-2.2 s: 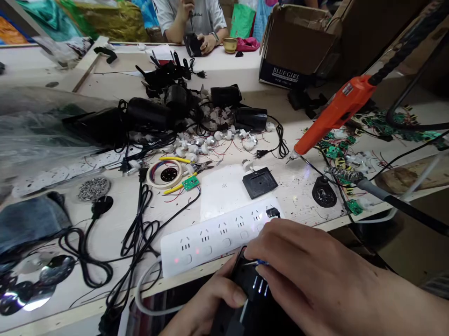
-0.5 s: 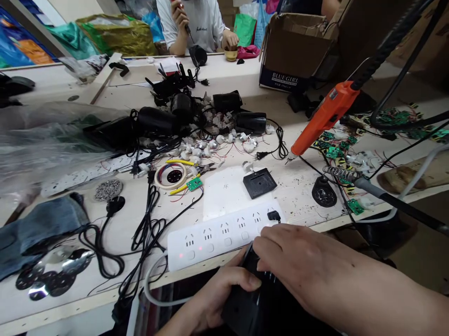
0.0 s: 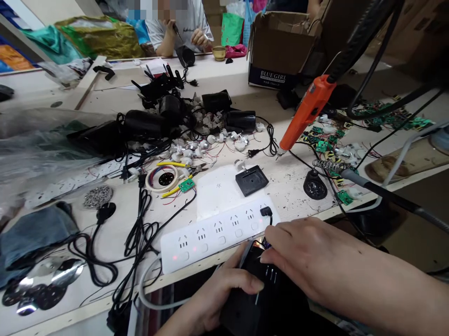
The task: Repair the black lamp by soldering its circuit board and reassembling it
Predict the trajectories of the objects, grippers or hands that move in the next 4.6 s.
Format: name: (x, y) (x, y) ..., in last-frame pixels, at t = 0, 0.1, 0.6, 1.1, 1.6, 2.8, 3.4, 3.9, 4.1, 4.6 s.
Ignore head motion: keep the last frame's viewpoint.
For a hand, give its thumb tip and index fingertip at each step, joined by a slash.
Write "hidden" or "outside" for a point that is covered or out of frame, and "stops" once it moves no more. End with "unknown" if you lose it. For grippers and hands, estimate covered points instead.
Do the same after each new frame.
black projector lamp: (253, 291) (253, 287) (260, 286) (242, 270) (242, 299) (243, 308) (243, 303) stops
small blue-handled screwdriver: hidden (261, 256) (301, 274) (285, 281) (265, 286) (284, 279) (284, 276) (281, 274) stops
left hand: (255, 289)/(262, 242) (255, 284)/(262, 243) (277, 298)/(269, 259) (260, 288)/(243, 247) (260, 295)/(250, 263) (262, 275)/(260, 290) (261, 274)/(253, 290) stops
right hand: (278, 253)/(281, 263) (278, 252)/(284, 263) (315, 277)/(313, 297) (285, 284)/(283, 295) (295, 305)/(273, 299) (322, 280)/(303, 288) (313, 276)/(307, 287) (306, 275)/(298, 273) (307, 272)/(303, 281) (301, 273)/(301, 277)

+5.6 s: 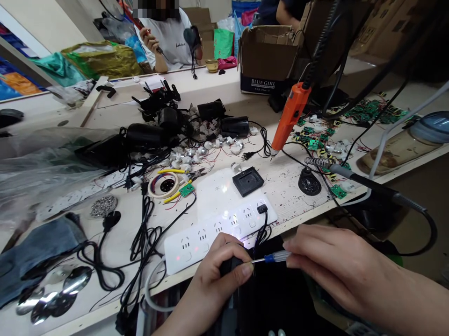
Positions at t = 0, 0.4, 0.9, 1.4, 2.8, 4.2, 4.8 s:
black projector lamp: (239, 289) (237, 287) (236, 279) (238, 282) (229, 291) (227, 286) (215, 267)
small blue-handled screwdriver: (270, 259) (264, 255) (263, 252) (257, 258) hidden hidden (273, 214)
left hand: (254, 264)/(251, 272) (250, 262)/(245, 278) (256, 280)/(245, 240) (254, 280)/(245, 251) unknown
right hand: (295, 255)/(289, 262) (294, 253)/(279, 257) (301, 253)/(291, 273) (273, 267)/(255, 265) (250, 278)/(229, 263) (239, 281)/(240, 287) (304, 223)/(300, 225)

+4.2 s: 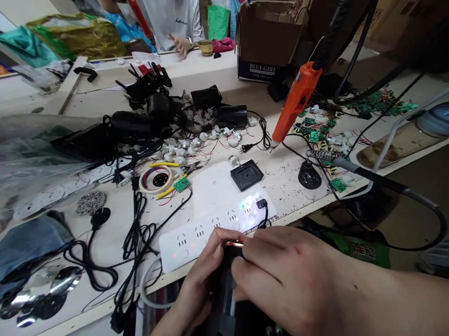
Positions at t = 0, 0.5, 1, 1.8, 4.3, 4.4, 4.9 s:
black projector lamp: (228, 289) (214, 269) (214, 175) (207, 254) (196, 276) (202, 277) (192, 278)
small blue-handled screwdriver: hidden hidden (351, 214) (271, 155) (275, 151) stops
left hand: (228, 248)/(238, 244) (216, 290)/(202, 206) (213, 185)/(224, 160) (189, 261)/(212, 228) outside/(187, 233) outside/(189, 231) outside/(186, 244)
right hand: (241, 287)/(242, 291) (314, 223)/(310, 226) (322, 218)/(322, 221) (275, 170)/(270, 165) (293, 255)/(290, 253) (280, 241)/(275, 241) (213, 284)/(204, 283)

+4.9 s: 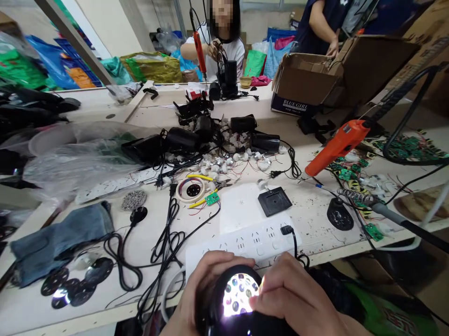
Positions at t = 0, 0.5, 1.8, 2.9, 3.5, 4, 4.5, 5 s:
black projector lamp: (237, 301) (244, 302) (254, 307) (237, 293) (249, 288) (240, 270) (246, 279) (238, 278)
left hand: outside/(226, 261) outside/(245, 270) unknown
right hand: (265, 313)/(257, 309) outside/(236, 296) outside/(247, 272) outside/(240, 294) (278, 274)/(268, 263) (277, 257)/(268, 233) (258, 235)/(247, 184) (249, 228)/(239, 186)

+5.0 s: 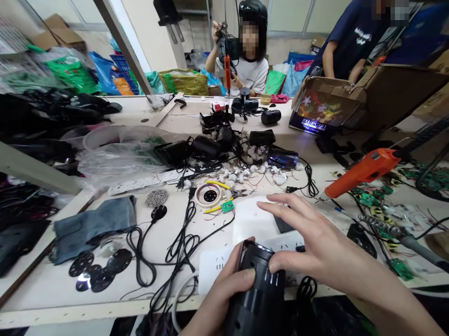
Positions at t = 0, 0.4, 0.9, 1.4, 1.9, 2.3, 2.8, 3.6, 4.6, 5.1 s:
black projector lamp: (258, 289) (264, 280) (279, 281) (273, 266) (276, 268) (279, 276) (269, 273) (263, 247) (272, 238) (252, 248)
left hand: (253, 271)/(256, 240) (258, 273)/(266, 238) (283, 315)/(277, 240) (288, 313)/(271, 236) (288, 315)/(270, 240) (291, 319)/(280, 239) (278, 319)/(272, 239) (255, 234)/(259, 230) (263, 220)/(277, 230) (251, 235)/(252, 225)
right hand: (271, 240)/(263, 198) (283, 274)/(271, 237) (287, 282)/(270, 239) (282, 251)/(278, 226) (288, 255)/(280, 231) (284, 255)/(277, 234) (277, 254)/(269, 232) (299, 236)/(288, 231) unknown

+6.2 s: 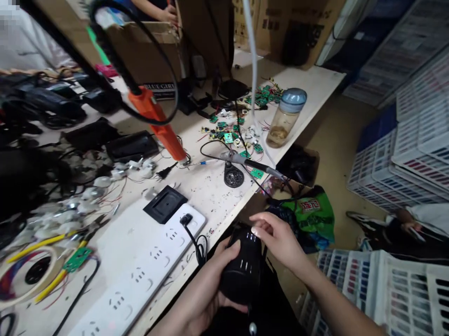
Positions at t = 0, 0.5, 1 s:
black projector lamp: (242, 266) (242, 257) (237, 254)
right hand: (255, 228)/(249, 222) (253, 228)/(246, 223) (245, 229)/(242, 219)

